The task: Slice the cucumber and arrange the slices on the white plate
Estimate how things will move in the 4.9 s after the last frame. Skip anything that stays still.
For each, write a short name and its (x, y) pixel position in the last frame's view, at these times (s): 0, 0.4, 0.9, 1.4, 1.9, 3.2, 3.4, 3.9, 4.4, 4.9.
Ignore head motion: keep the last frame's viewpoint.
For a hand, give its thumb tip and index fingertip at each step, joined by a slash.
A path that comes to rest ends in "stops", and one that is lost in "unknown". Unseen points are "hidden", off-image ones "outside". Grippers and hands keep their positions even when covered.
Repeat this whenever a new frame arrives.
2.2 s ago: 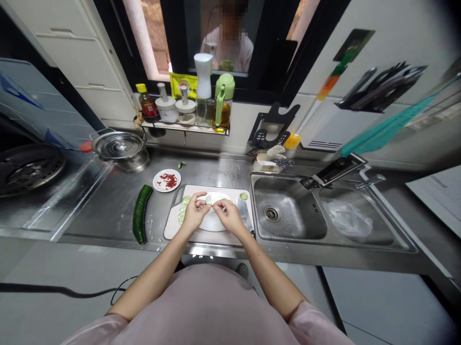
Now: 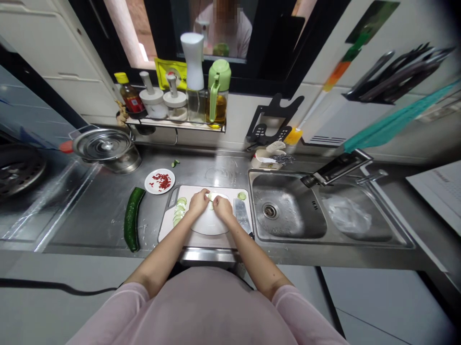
thin cucumber slice: hidden hidden hidden hidden hidden (179, 225) (179, 225) (179, 223) (198, 213) (201, 214)
left hand: (206, 198)/(209, 193) (207, 198)/(209, 193) (207, 198)/(210, 193) (195, 199)/(196, 194) (190, 210)/(191, 204) (167, 223)/(165, 218) (173, 225)/(169, 223) (177, 225)/(176, 225) (196, 212)/(192, 209) (197, 209)/(196, 211)
right hand: (216, 201)/(214, 202) (216, 202)/(215, 200) (216, 201)/(215, 201) (229, 205)/(228, 203) (232, 211)/(231, 206) (238, 216)/(237, 211) (236, 216)/(235, 211) (235, 218)/(234, 214) (208, 210)/(206, 206) (207, 211)/(205, 213)

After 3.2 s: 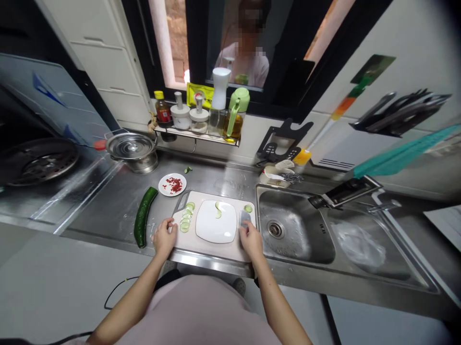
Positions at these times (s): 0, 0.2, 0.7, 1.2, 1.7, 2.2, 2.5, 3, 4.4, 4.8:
thin cucumber slice: (184, 228) (184, 228) (185, 226) (207, 217) (210, 217) (211, 216) (211, 212) (212, 211) (217, 209) (217, 207)
left hand: (174, 224)/(173, 220) (179, 227)/(175, 225) (183, 227)/(182, 228) (206, 214)/(201, 211) (207, 212)/(205, 214) (212, 216)/(207, 209) (212, 216)/(207, 206) (213, 215)/(208, 204) (216, 212)/(214, 206) (213, 210)/(213, 205)
right hand: (243, 227)/(242, 222) (241, 226)/(240, 221) (240, 228)/(239, 224) (217, 215)/(215, 211) (216, 215)/(214, 217) (215, 218)/(212, 220) (216, 217)/(214, 220) (216, 217)/(215, 219) (221, 210)/(222, 211) (222, 207)/(221, 207)

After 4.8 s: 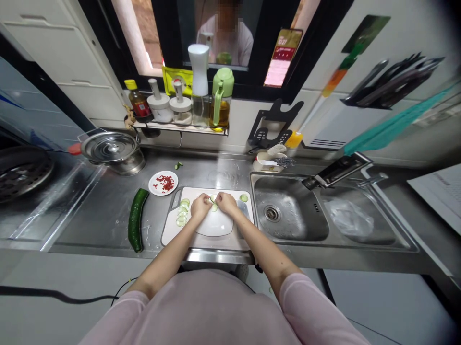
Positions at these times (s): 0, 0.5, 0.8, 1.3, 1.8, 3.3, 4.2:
left hand: (209, 205)/(209, 199) (209, 203)/(209, 199) (210, 202)/(209, 199) (211, 200)/(209, 200) (211, 200)/(210, 200) (181, 223)/(176, 217) (186, 214)/(183, 214)
right hand: (218, 200)/(217, 200) (218, 199)/(217, 199) (217, 199)/(217, 197) (223, 201)/(225, 201) (223, 201)/(225, 201) (246, 211)/(243, 211) (239, 211)/(237, 211)

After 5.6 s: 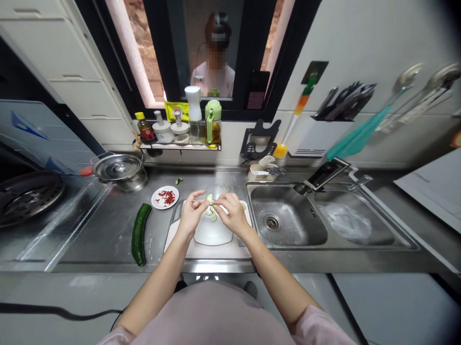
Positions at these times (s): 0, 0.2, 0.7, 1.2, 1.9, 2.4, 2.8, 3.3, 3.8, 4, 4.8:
thin cucumber slice: (210, 199) (209, 199) (212, 203) (220, 223) stops
left hand: (211, 201)/(205, 192) (210, 201)/(203, 192) (212, 205)/(208, 196) (221, 225)/(217, 219) (224, 222)/(220, 217) (222, 222)/(220, 217) (219, 221)/(221, 217) (220, 221)/(223, 219) (221, 221)/(222, 221) (221, 221)/(223, 221) (218, 221)/(220, 217)
right hand: (214, 205)/(211, 204) (214, 205)/(211, 206) (216, 208)/(216, 212) (224, 228)/(223, 230) (227, 226)/(225, 228) (227, 224)/(226, 225) (226, 222)/(225, 224) (227, 228)/(225, 224) (227, 229)/(225, 225) (227, 229)/(224, 224) (234, 222)/(232, 217)

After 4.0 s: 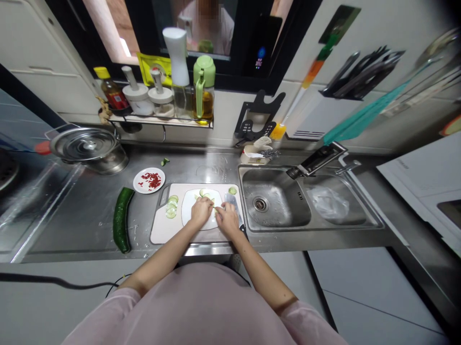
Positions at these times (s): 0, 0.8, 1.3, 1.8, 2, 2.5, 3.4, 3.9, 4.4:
thin cucumber slice: hidden (170, 214) (170, 214) (170, 213) (170, 212) (179, 209) (196, 215) (196, 210) (197, 207)
left hand: (211, 205)/(213, 206) (208, 207)/(210, 202) (166, 214)/(164, 210) (170, 214)/(165, 214) (170, 215)/(165, 214) (176, 210)/(174, 209) (193, 213)/(189, 210) (192, 207)/(195, 206) (195, 210)/(191, 200)
right hand: (217, 213)/(215, 209) (225, 207)/(223, 202) (245, 206)/(242, 201) (245, 212)/(245, 206) (243, 211)/(242, 208) (226, 210)/(223, 206) (207, 202)/(202, 203) (198, 211)/(196, 211) (199, 213)/(197, 213)

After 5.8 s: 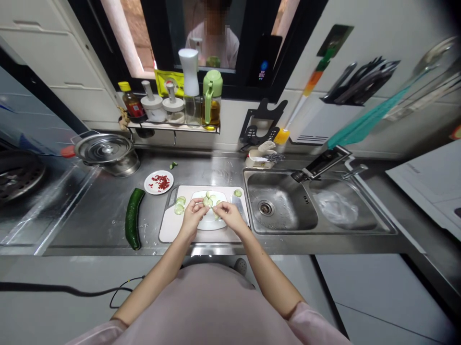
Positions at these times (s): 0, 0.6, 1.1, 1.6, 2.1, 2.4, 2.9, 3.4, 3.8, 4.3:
thin cucumber slice: (209, 202) (217, 204) (217, 206) (218, 206) (218, 206) (219, 206) (222, 208) (223, 208) (223, 208) (217, 208)
left hand: (210, 206)/(203, 201) (214, 205)/(209, 201) (213, 209)/(210, 206) (212, 210)/(211, 207) (212, 211)/(213, 207) (214, 209)/(214, 206) (218, 207)/(218, 206) (218, 207)/(218, 207) (218, 207)/(218, 207) (201, 201)/(200, 200)
right hand: (213, 207)/(216, 211) (219, 204)/(222, 204) (222, 204)/(221, 205) (223, 204)/(221, 205) (223, 204)/(222, 205) (228, 202)/(227, 201) (229, 212)/(227, 211) (225, 216)/(223, 213) (224, 216)/(223, 213) (240, 208)/(237, 204)

